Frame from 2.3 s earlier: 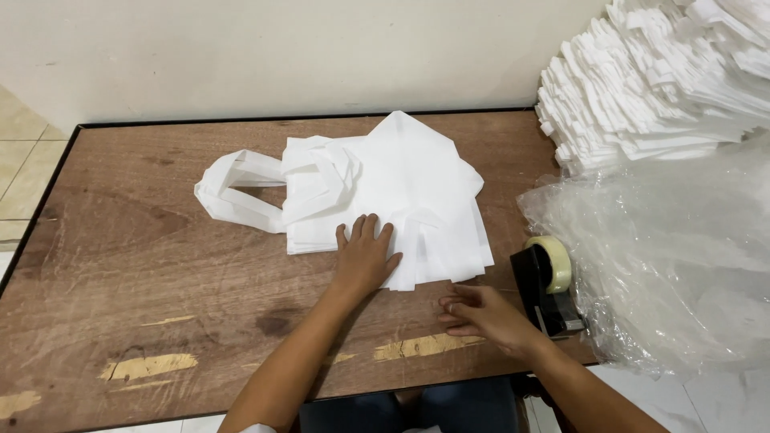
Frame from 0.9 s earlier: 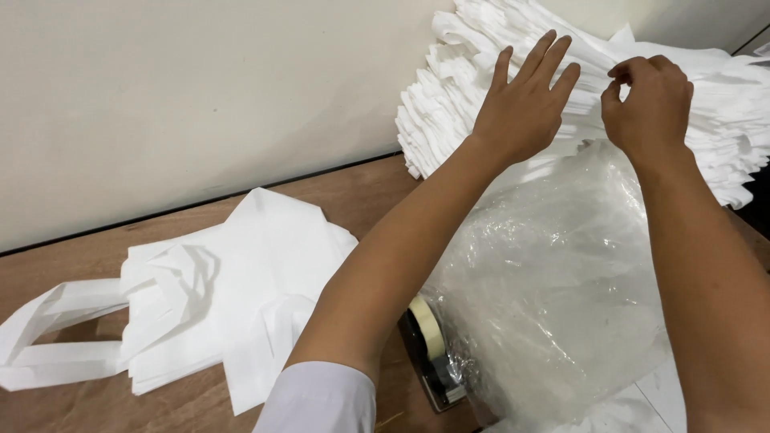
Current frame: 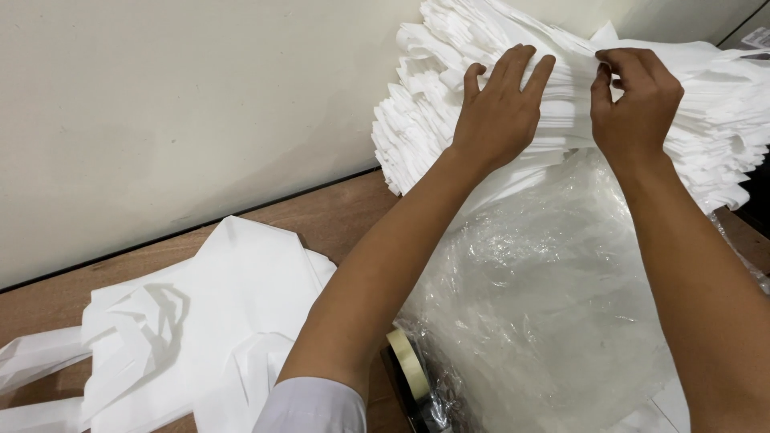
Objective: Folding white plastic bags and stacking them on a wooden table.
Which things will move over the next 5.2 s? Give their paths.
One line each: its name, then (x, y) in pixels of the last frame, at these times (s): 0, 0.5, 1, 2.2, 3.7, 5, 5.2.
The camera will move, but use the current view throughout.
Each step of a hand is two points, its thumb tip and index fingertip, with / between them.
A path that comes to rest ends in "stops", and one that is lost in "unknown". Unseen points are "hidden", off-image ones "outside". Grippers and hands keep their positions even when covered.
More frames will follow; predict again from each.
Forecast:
white bag with handles: (590, 51) (552, 49) (394, 60) (238, 293) (246, 329) stops
left hand: (521, 98)/(545, 60) (467, 49)/(486, 39) (226, 102)/(229, 104) (266, 411)/(256, 385) (295, 340)/(295, 324) (499, 104)/(517, 56) (511, 100)/(516, 55)
right hand: (607, 67)/(599, 55) (611, 67)/(614, 57) (474, 88)/(504, 24) (292, 245)/(296, 212) (306, 275)/(309, 256) (545, 63)/(542, 31) (541, 62)/(530, 34)

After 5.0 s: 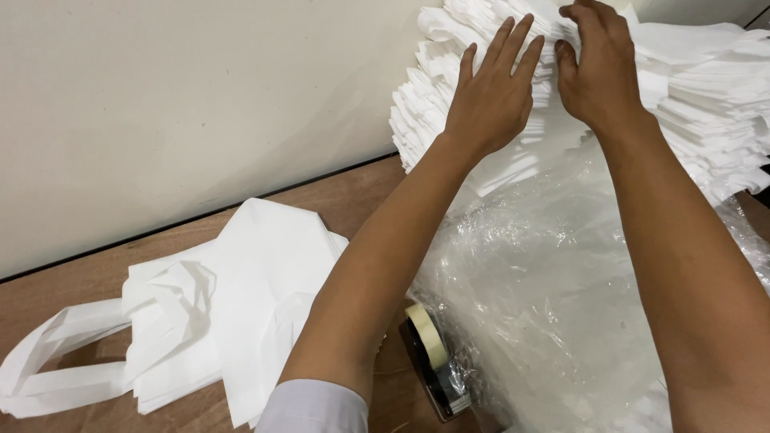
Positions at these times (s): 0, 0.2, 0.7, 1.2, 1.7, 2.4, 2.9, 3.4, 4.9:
white bag with handles: (632, 38) (619, 34) (592, 28) (522, 27) (532, 68) (327, 143) (252, 253) (267, 293) (260, 285)
left hand: (519, 87)/(538, 39) (531, 83)/(536, 39) (494, 69)/(519, 35) (485, 37)/(492, 32) (352, 38)/(352, 37) (116, 232)/(123, 235) (222, 379)/(174, 352) (256, 390)/(237, 389) (514, 109)/(522, 69)
right hand: (565, 46)/(563, 14) (561, 45)/(551, 17) (569, 46)/(557, 34) (549, 48)/(532, 38) (523, 172)/(543, 175) (347, 216)/(382, 178) (317, 274)/(323, 233) (302, 300)/(325, 263) (541, 87)/(539, 71)

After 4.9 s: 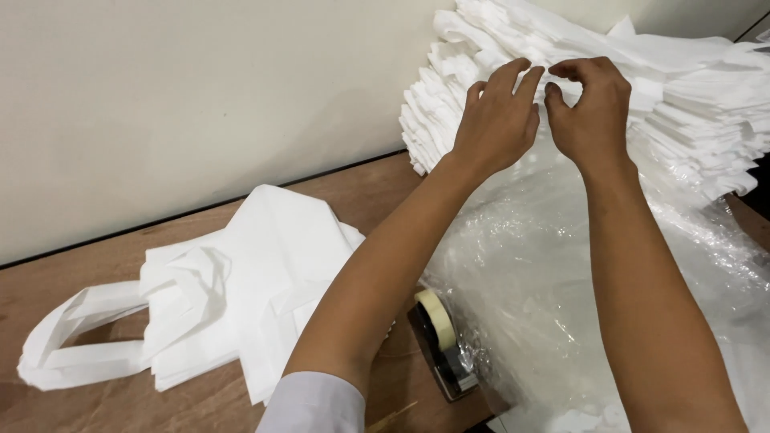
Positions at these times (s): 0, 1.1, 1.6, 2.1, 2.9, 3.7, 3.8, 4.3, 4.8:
white bag with handles: (614, 51) (573, 14) (520, 23) (428, 83) (324, 152) (294, 275) (289, 277) (290, 279) (284, 285)
left hand: (528, 106)/(536, 70) (493, 39)/outside (460, 12)/(464, 6) unknown
right hand: (554, 86)/(553, 71) (602, 28)/(587, 11) unknown

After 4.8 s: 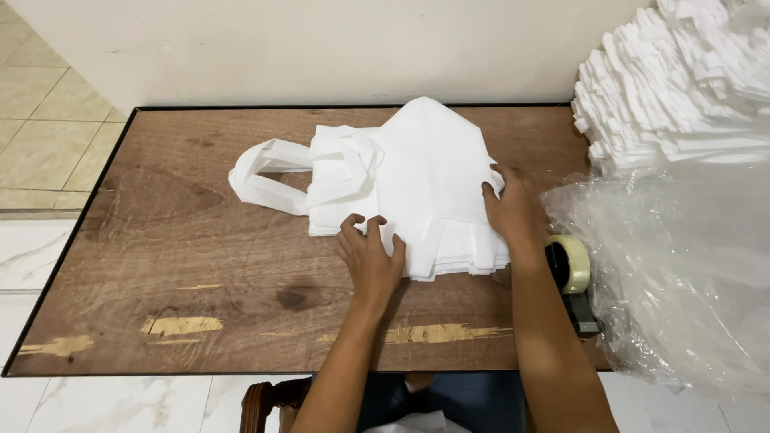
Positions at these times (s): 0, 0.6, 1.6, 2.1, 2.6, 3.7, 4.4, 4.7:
white bag with handles: hidden hidden outside outside outside (561, 135) (437, 176) (434, 183)
left hand: (395, 237)/(384, 225) (609, 140)/(622, 115) outside outside outside (395, 164)/(346, 139) (393, 227)/(387, 207) (392, 237)/(388, 219)
right hand: (488, 185)/(497, 166) (630, 128)/(632, 109) outside outside outside (524, 121)/(562, 102) (480, 178)/(489, 149) (473, 183)/(482, 158)

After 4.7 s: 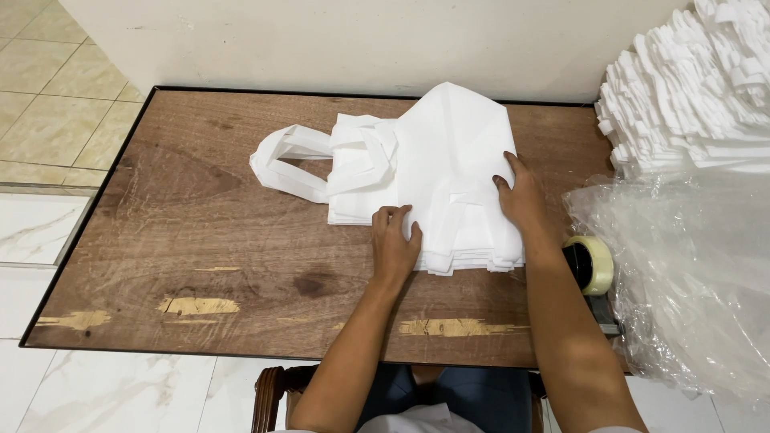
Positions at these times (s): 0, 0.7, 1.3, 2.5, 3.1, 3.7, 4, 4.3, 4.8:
white bag with handles: hidden hidden hidden outside outside outside outside (624, 71) (498, 112)
left hand: (413, 226)/(409, 209) (414, 232)/(409, 213) (478, 192)/(467, 184) outside outside outside outside (457, 79)/(459, 80) (431, 207)/(411, 187)
right hand: (498, 176)/(508, 152) (490, 185)/(497, 167) (546, 134)/(539, 119) outside outside outside outside (610, 131)/(669, 135) (544, 143)/(582, 108)

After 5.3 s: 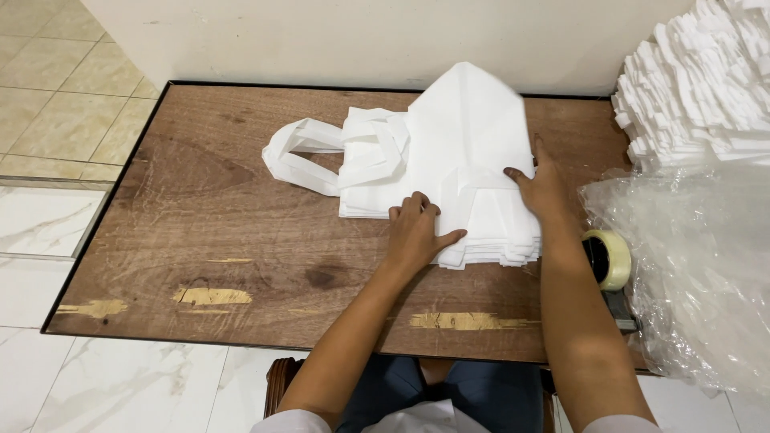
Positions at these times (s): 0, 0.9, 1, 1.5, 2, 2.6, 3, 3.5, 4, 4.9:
white bag with handles: (472, 156) (471, 163) (471, 163) (475, 156) (476, 153) (469, 144) (464, 139) (457, 140) (467, 146) (468, 156)
left hand: (461, 234)/(437, 218) (467, 248)/(448, 227) (465, 245)/(448, 229) (465, 212)/(455, 202) (448, 242)/(457, 218) (438, 193)/(440, 184) (429, 186)/(430, 178) (426, 184)/(427, 176) (447, 216)/(451, 211) (461, 243)/(460, 238)
right hand: (506, 169)/(535, 142) (507, 203)/(523, 174) (510, 199)/(528, 171) (505, 216)/(540, 168) (523, 196)/(554, 176) (515, 206)/(528, 206) (503, 213)/(534, 188) (499, 237)/(532, 178) (512, 253)/(515, 228) (529, 195)/(540, 189)

